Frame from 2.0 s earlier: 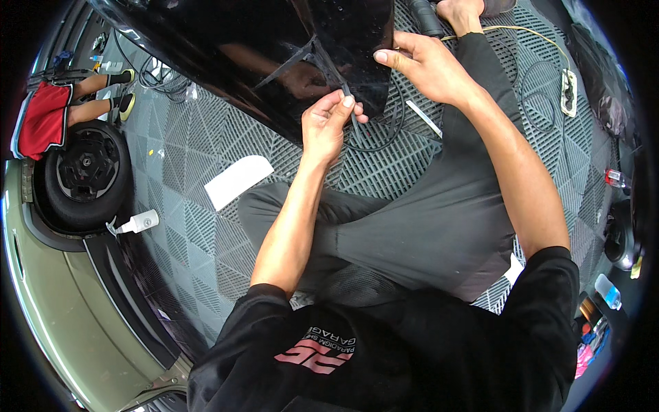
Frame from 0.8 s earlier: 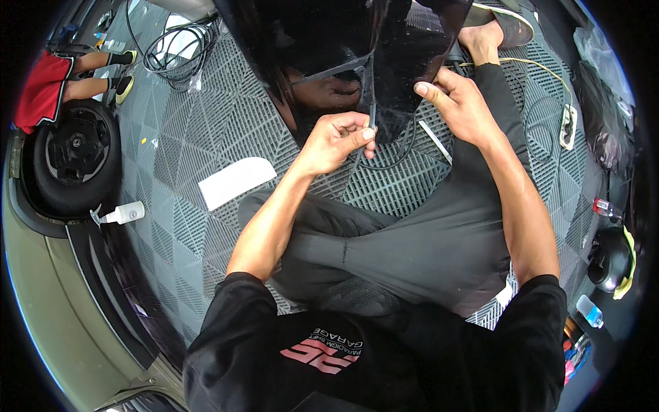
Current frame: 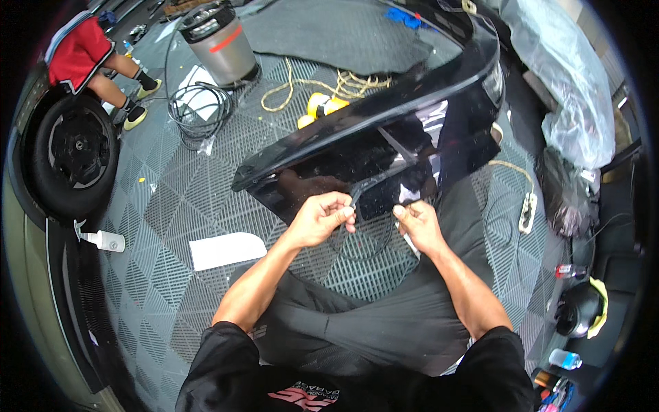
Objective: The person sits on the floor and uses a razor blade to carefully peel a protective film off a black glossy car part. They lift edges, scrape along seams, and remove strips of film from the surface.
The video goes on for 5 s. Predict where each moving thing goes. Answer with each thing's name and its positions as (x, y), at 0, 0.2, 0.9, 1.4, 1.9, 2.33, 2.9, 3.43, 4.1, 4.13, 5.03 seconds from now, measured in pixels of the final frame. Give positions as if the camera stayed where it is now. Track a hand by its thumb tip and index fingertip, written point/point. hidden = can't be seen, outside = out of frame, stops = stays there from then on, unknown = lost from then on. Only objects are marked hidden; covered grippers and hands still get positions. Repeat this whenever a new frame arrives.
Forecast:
glossy black car bumper: (391, 139) (383, 143) (366, 184) (351, 188) (347, 191) (353, 198) (356, 196) (350, 161) (380, 137) (387, 138) (423, 126)
razor blade: hidden hidden hidden hidden hidden hidden hidden (371, 221) hidden hidden (481, 200)
strip of protective film: (360, 188) (361, 192) (343, 214) (339, 209) (337, 211) (340, 221) hidden hidden (377, 172) (381, 173) (424, 151)
left hand: (350, 211)/(354, 212) (352, 213)/(355, 213) (339, 225)/(337, 222) (336, 216)/(335, 219) (335, 215)/(335, 221) (342, 233)/(340, 234) (304, 231)/(305, 232) (285, 206)/(296, 193) (297, 172)/(309, 134) (303, 171)/(313, 130) (345, 130)/(347, 98)
right hand: (394, 208)/(404, 224) (392, 209)/(399, 224) (356, 225)/(370, 231) (356, 226)/(360, 231) (362, 235)/(369, 234) (359, 226)/(361, 230) (339, 225)/(340, 229) (360, 196)/(361, 207) (435, 229)/(437, 218) (442, 231)/(446, 217) (480, 205)/(485, 188)

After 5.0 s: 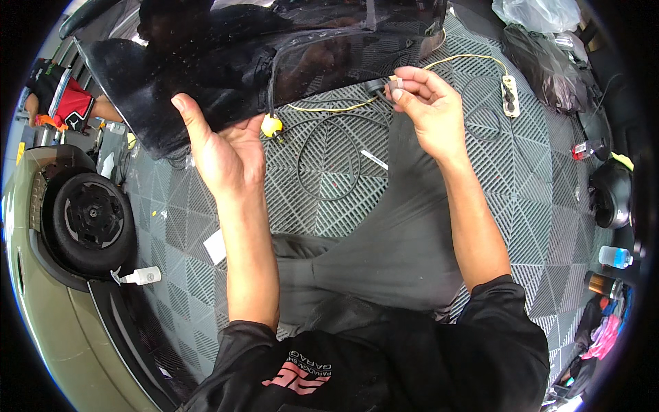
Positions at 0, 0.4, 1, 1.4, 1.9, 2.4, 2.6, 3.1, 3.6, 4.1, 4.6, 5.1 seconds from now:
glossy black car bumper: (257, 57) (260, 52) (267, 30) (264, 8) (268, 9) (266, 16) (265, 15) (266, 17) (269, 19) (270, 19) (268, 21) (268, 25)
razor blade: (395, 85) (393, 50) (395, 9) outside outside outside outside stops
strip of protective film: (273, 72) (267, 72) (252, 54) (258, 46) (257, 52) (255, 53) (256, 54) (259, 56) (260, 56) (261, 59) (264, 62) (267, 63)
left hand: (173, 101)/(199, 76) (169, 95)/(191, 75) (145, 71)/(170, 54) (145, 75)/(178, 47) (148, 80)/(178, 55) (146, 82)/(173, 58) (148, 84)/(176, 59) (150, 86)/(179, 61) (150, 85)/(177, 60) (154, 91)/(183, 66) (157, 94)/(185, 70) (157, 102)/(184, 71)
right hand: (395, 90)/(395, 72) (392, 57)/(393, 44) (399, 17)/(401, 5) outside outside outside outside outside outside outside stops

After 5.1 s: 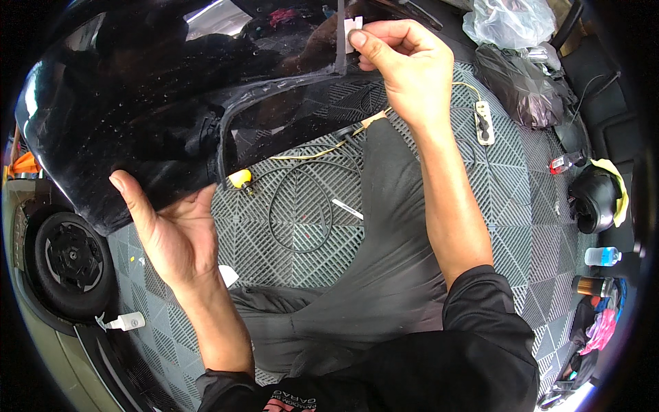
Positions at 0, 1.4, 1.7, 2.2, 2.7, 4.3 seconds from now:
left hand: (113, 191)/(138, 148) (120, 192)/(147, 154) (114, 195)/(142, 155) (116, 193)/(145, 153) (117, 190)/(149, 155) (121, 188)/(150, 155)
right hand: (352, 36)/(361, 34) (350, 42)/(357, 37) (346, 45)/(353, 39) (348, 48)/(355, 44) (349, 51)/(355, 49) unknown

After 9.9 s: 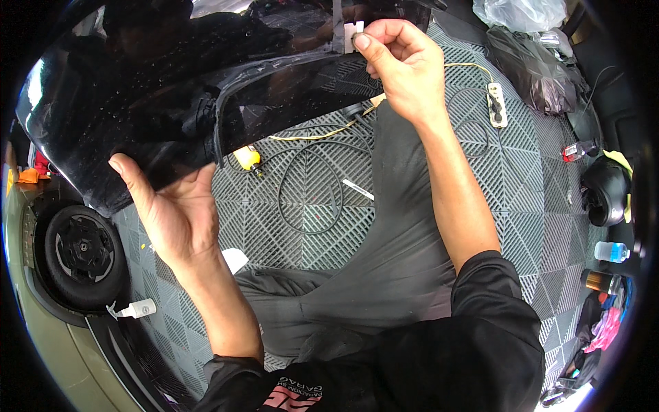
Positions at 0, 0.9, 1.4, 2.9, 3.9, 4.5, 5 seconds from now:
glossy black car bumper: (221, 74) (223, 76) (223, 73) (226, 52) (231, 67) (237, 71) (238, 79)
razor blade: (353, 35) (355, 35) (338, 43) (350, 102) (531, 119) (541, 144) (603, 156)
strip of protective film: (218, 115) (224, 117) (227, 107) (216, 117) (214, 125) (221, 132) (222, 121)
left hand: (115, 166)/(146, 130) (118, 169)/(147, 130) (116, 160)/(150, 122) (118, 161)/(151, 127) (119, 174)/(150, 139) (134, 178)/(165, 142) (133, 159)/(165, 122)
right hand: (356, 40)/(361, 37) (353, 40)/(360, 36) (343, 46)/(347, 42) (362, 108)/(341, 20) (520, 113)/(522, 101) (545, 147)/(546, 139) (603, 165)/(604, 154)

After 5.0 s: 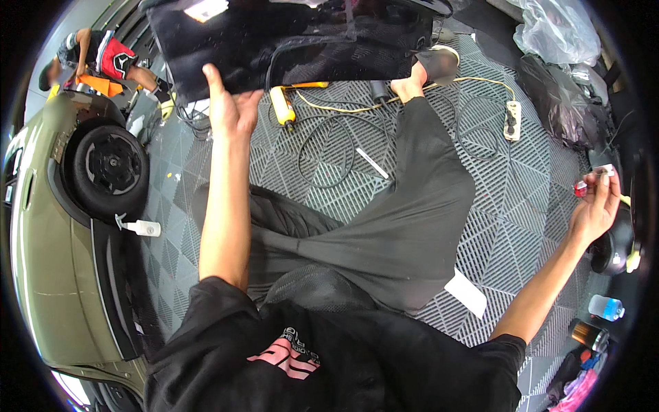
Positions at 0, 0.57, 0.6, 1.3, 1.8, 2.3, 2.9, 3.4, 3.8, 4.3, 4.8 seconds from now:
glossy black car bumper: (288, 39) (302, 36) (300, 37) (296, 34) (300, 31) (290, 43) (279, 43) (281, 41) (283, 48) (270, 65) (259, 75)
razor blade: (603, 171) (573, 169) (569, 163) (470, 128) (527, 121) (480, 126) (348, 110) (334, 98) (354, 100) (392, 70) (397, 45)
strip of protective film: (271, 64) (296, 49) (297, 50) (273, 48) (284, 60) (289, 56) (289, 59) (271, 73) (275, 79) (278, 92) (278, 99)
left hand: (205, 65)/(231, 57) (220, 56)/(245, 55) (221, 56)/(247, 55) (208, 53)/(234, 56) (214, 66)/(237, 57) (215, 63)/(239, 54) (212, 68)/(240, 63) (200, 81)/(227, 68) (202, 89)/(230, 76) (205, 104)/(230, 85) (218, 120)/(240, 112)
right hand: (603, 180)/(606, 171) (588, 183)/(581, 163) (582, 174)/(575, 151) (480, 129)/(468, 109) (537, 120)/(527, 103) (484, 118)/(479, 110) (355, 98)/(348, 99) (340, 87)/(330, 87) (359, 89)/(349, 95) (401, 61)/(386, 61) (407, 33)/(394, 35)

